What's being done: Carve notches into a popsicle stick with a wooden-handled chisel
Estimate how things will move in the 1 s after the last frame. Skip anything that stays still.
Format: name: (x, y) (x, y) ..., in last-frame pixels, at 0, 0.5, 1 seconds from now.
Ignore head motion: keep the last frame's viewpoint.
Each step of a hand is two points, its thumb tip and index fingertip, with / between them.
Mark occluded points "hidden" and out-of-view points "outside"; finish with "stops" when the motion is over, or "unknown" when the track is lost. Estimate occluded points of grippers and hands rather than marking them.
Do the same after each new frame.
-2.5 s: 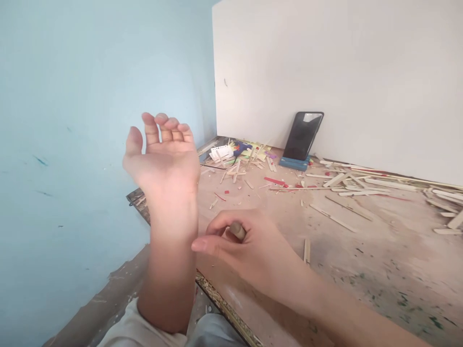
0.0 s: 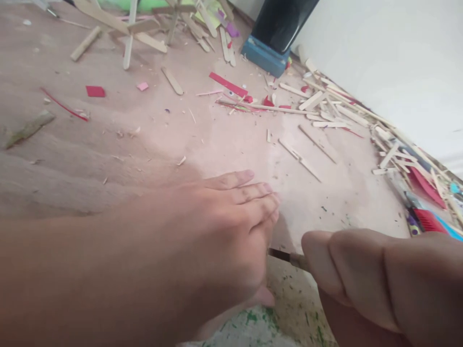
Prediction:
left hand: (280, 286)/(254, 253) (271, 280)/(271, 244) (284, 324)/(263, 238)

